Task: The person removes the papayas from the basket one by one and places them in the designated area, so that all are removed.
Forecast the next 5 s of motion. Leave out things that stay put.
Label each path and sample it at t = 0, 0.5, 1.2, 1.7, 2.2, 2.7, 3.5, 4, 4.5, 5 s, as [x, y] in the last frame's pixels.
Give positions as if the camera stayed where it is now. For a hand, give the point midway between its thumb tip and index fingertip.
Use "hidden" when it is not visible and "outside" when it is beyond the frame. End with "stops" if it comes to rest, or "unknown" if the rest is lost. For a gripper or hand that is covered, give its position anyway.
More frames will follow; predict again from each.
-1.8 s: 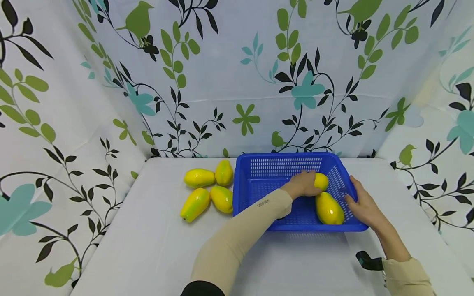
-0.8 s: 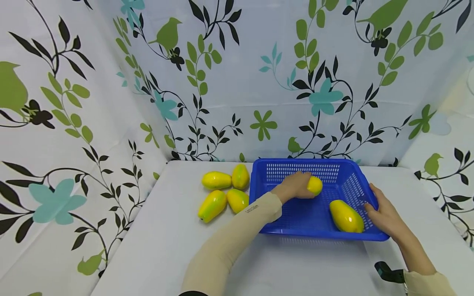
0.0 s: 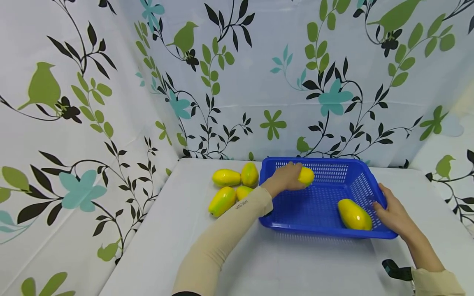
yellow papaya: [302, 176] [273, 162] [219, 169] [209, 178] [207, 188] [207, 192] stops
left hand: [299, 176] [271, 160] [217, 166] [207, 176] [205, 185] [208, 181] [227, 171] [251, 169] [285, 173] [303, 174]

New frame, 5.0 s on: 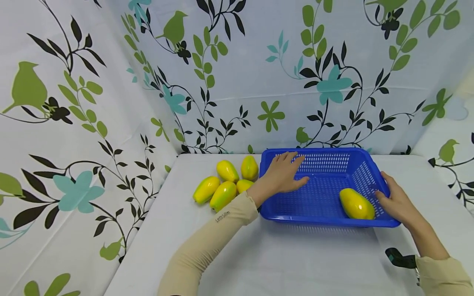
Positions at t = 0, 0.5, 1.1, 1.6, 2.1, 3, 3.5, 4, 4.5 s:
yellow papaya: [357, 205] [357, 205] [357, 205] [357, 205] [359, 207] [360, 207] [358, 203] [346, 196] [327, 188]
left hand: [302, 167] [320, 169] [347, 180] [354, 190] [364, 200] [363, 207] [360, 204] [348, 197] [330, 189]

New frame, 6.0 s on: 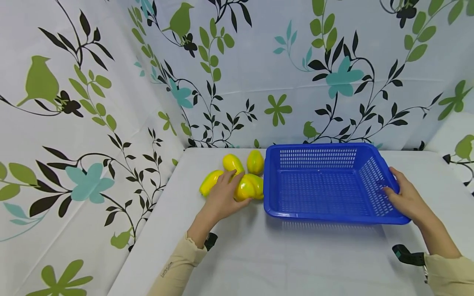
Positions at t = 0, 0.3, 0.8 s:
yellow papaya: [242, 188] [243, 198] hidden
left hand: [244, 185] [244, 195] unknown

